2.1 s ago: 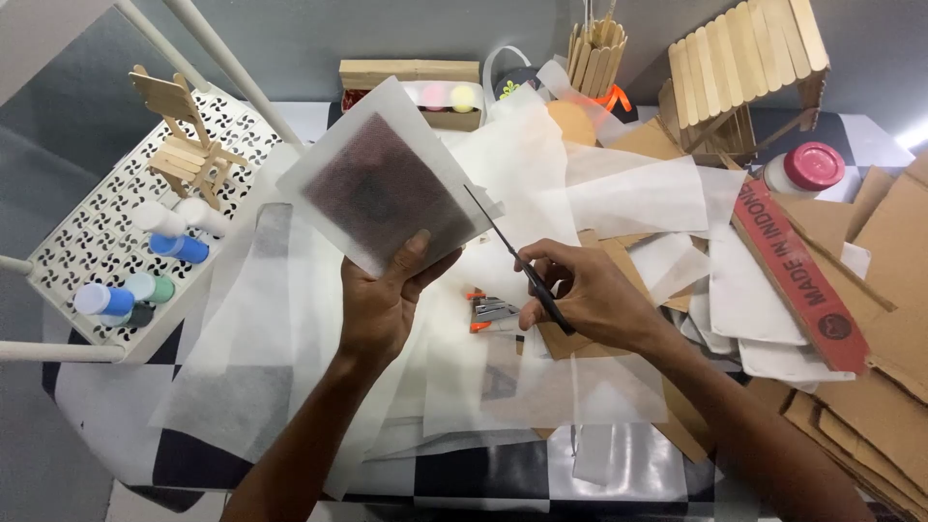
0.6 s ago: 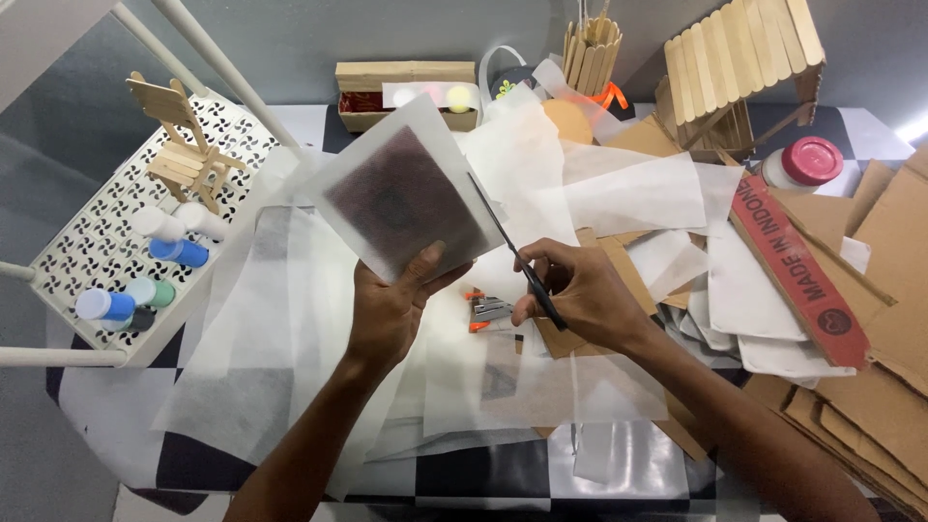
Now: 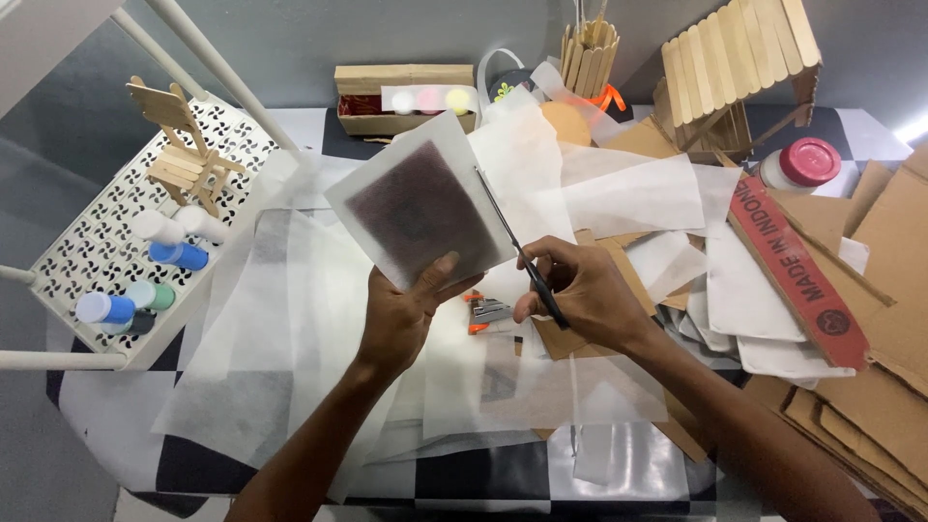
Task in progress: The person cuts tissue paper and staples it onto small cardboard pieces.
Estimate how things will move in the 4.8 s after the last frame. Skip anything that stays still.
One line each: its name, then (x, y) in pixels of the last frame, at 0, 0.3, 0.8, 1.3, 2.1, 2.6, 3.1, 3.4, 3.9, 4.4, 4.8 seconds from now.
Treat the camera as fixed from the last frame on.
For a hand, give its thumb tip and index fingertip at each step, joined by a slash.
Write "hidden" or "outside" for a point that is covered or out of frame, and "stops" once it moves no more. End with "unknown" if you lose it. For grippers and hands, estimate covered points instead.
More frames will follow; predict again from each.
tissue-covered cardboard piece: (420, 206) (422, 208) (433, 214) (445, 218) (462, 234) (483, 245) (433, 205) (446, 214) (460, 224) (515, 262) (521, 253)
black-handled scissors: (523, 258) (524, 259) (532, 253) (539, 248) (550, 243) (612, 218) (602, 223) (563, 267) (568, 292) (609, 308) (609, 308)
left hand: (450, 261)/(442, 217) (455, 263)/(447, 218) (461, 267)/(458, 227) (469, 272)/(466, 229) (483, 288)/(486, 251) (481, 292)/(488, 276) (440, 242)/(439, 236) (436, 243)/(434, 234) (438, 245)/(445, 230) (488, 281)/(493, 272) (486, 275)/(495, 261)
right hand: (509, 310)/(514, 270) (507, 313)/(516, 274) (510, 310)/(519, 270) (515, 303)/(521, 262) (520, 293)/(529, 249) (549, 256)/(579, 198) (591, 244)/(596, 182) (585, 292)/(570, 249) (586, 304)/(566, 261) (569, 245)/(571, 223) (579, 230)/(583, 220)

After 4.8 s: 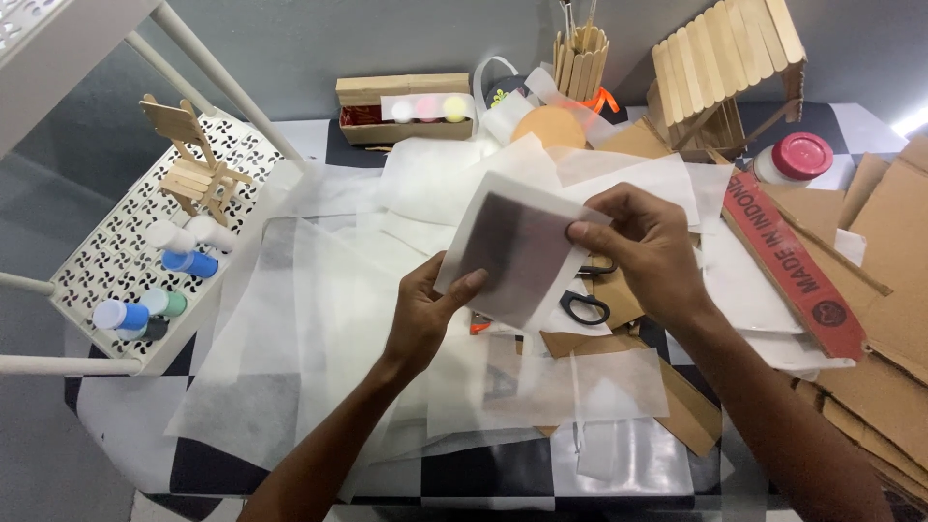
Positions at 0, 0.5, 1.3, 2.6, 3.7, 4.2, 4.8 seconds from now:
tissue-covered cardboard piece: (516, 252) (525, 262) (516, 301) (513, 316) (513, 254) (477, 245) (373, 188)
left hand: (482, 274)/(491, 260) (496, 297)/(499, 280) (497, 304)/(492, 282) (490, 297)/(491, 286) (323, 233)/(334, 202) (520, 323)/(501, 280) (414, 242)/(388, 222)
right hand: (571, 228)/(575, 218) (565, 244)/(568, 231) (547, 286)/(544, 283) (537, 278)/(536, 281) (579, 268)/(582, 272) (538, 286)/(546, 292) (479, 374)/(473, 367)

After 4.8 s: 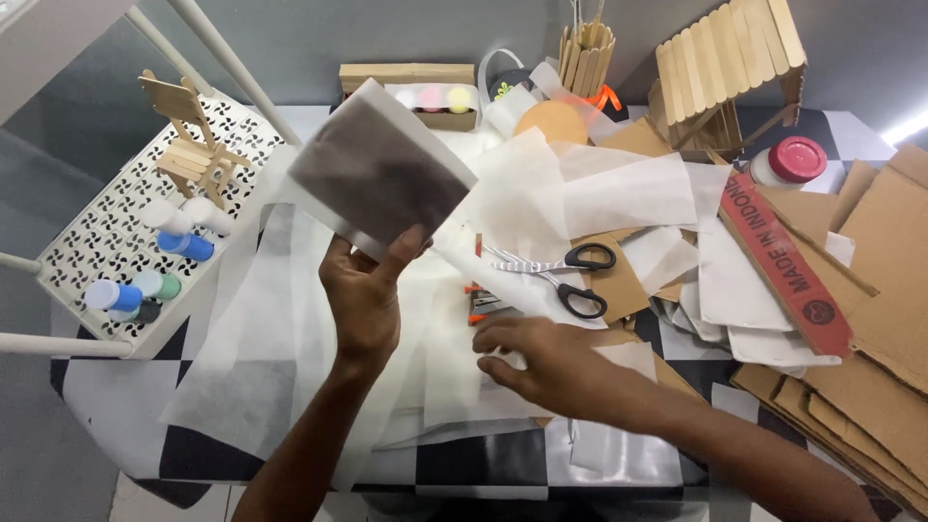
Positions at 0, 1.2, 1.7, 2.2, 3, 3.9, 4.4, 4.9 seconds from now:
tissue-covered cardboard piece: (381, 173) (444, 161) (448, 199) (456, 202) (439, 202) (457, 215) stops
metal stapler with orange tips: (492, 303) (519, 247) (509, 270) (513, 282) (545, 309) (523, 283) stops
left hand: (422, 228)/(394, 208) (479, 213)/(455, 196) (469, 245)/(453, 230) (478, 250)/(459, 239) (467, 239)/(441, 221) (484, 250)/(464, 238) stops
right hand: (479, 362)/(473, 355) (518, 216)/(506, 243) (491, 243)/(488, 258) (490, 250)/(485, 265) (499, 279)/(533, 318) (492, 250)/(496, 275) stops

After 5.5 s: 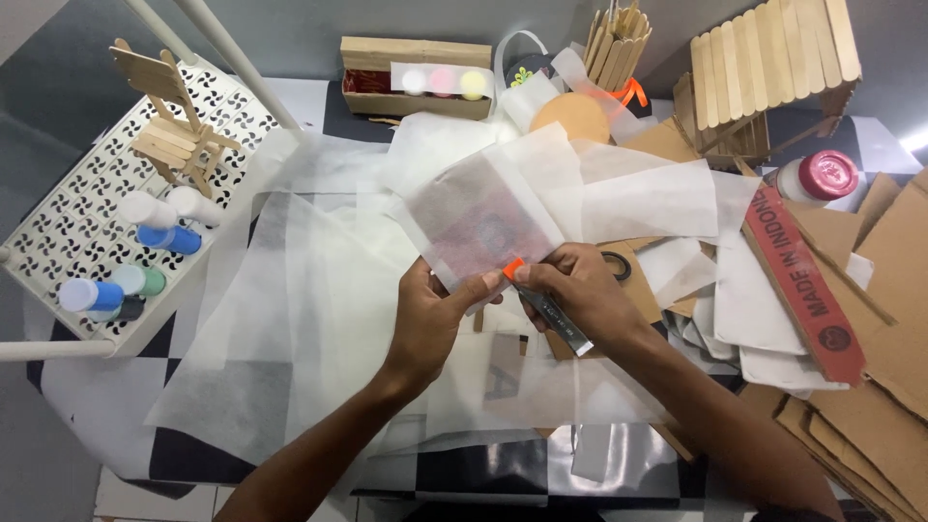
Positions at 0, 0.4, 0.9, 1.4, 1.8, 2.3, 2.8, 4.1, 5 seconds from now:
tissue-covered cardboard piece: (480, 226) (429, 190) (470, 157) (476, 232) (472, 219) (483, 237) (511, 249) (506, 267) (503, 213)
metal stapler with orange tips: (548, 307) (511, 325) (513, 332) stops
left hand: (503, 273)/(485, 255) (458, 248)/(441, 225) (475, 208)/(468, 188) (475, 245)/(476, 225) (478, 255)/(475, 224) (490, 272)/(489, 239) (455, 229)/(419, 179) (505, 273)/(502, 263) (439, 233)/(441, 224)
right hand: (508, 269)/(515, 288) (495, 340)/(492, 312) (540, 224)/(533, 213) (533, 255)/(533, 257) (538, 230)/(537, 217) (549, 235)/(545, 223) (553, 256)/(552, 241) (530, 265)/(512, 260) (572, 226)/(570, 213)

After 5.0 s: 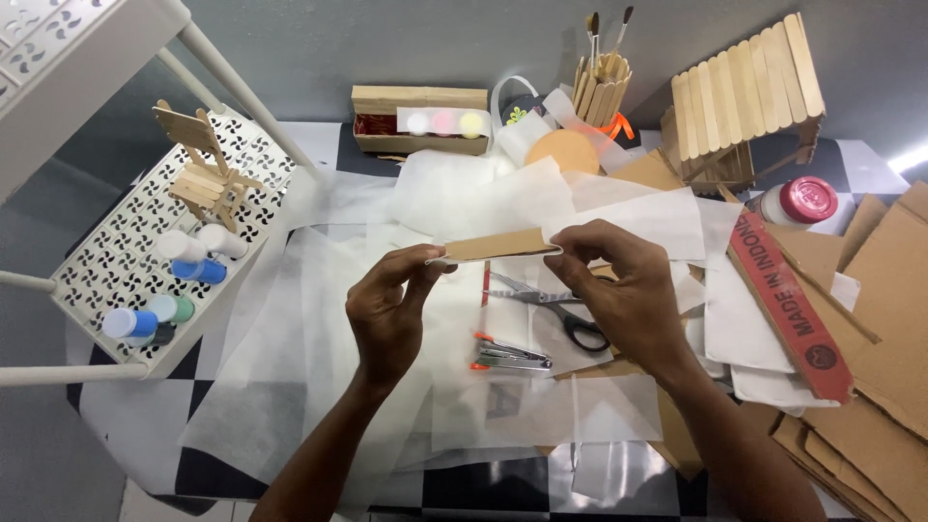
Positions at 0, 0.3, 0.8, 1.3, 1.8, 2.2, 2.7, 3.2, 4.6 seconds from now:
tissue-covered cardboard piece: (493, 246) (485, 234) (485, 221) (485, 225) (488, 229) (495, 219) (503, 219) (500, 219) (474, 251)
left hand: (437, 265)/(438, 257) (438, 269)/(436, 265) (439, 274)/(439, 269) (435, 271)/(435, 266) (450, 280)/(445, 276) (449, 276)/(442, 261) (457, 272)/(419, 221) (478, 280)/(471, 256) (525, 340)/(508, 289)
right hand: (556, 258)/(553, 246) (549, 260)/(550, 248) (552, 260)/(556, 243) (552, 271)/(546, 257) (551, 267)/(552, 261) (548, 269)/(558, 251) (554, 270)/(572, 241) (565, 254)/(581, 228) (521, 272)/(531, 274)

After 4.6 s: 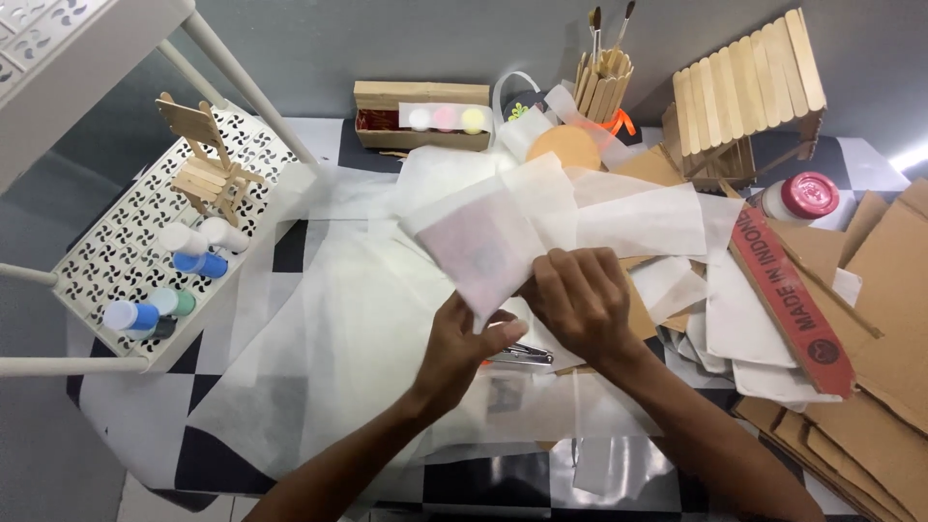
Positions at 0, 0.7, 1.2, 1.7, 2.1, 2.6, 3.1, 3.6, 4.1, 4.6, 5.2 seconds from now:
tissue-covered cardboard piece: (478, 244) (460, 258) (428, 233) (459, 229) (455, 232) (453, 234) (463, 236) (459, 236) (467, 236) (428, 223) (439, 227)
metal stapler with orange tips: (522, 354) (522, 354) (522, 354) (522, 354) (522, 354) (522, 354) (522, 354) (522, 354) (522, 354) (496, 349) (533, 310)
left hand: (529, 332)/(512, 283) (482, 307)/(474, 288) (455, 281)/(448, 256) (479, 277)/(484, 257) (473, 278)/(464, 261) (475, 276)/(463, 258) (477, 284)/(469, 266) (477, 279)/(465, 257) (480, 274)/(471, 262) (448, 263)/(433, 249) (457, 262)/(442, 251)
right hand: (525, 264)/(535, 267) (505, 300)/(511, 301) (501, 274)/(504, 272) (514, 267)/(516, 263) (508, 278)/(509, 273) (508, 279)/(508, 278) (513, 278)/(516, 280) (521, 261)/(521, 280) (524, 271)/(528, 279) (488, 382)/(495, 331) (508, 279)/(510, 313)

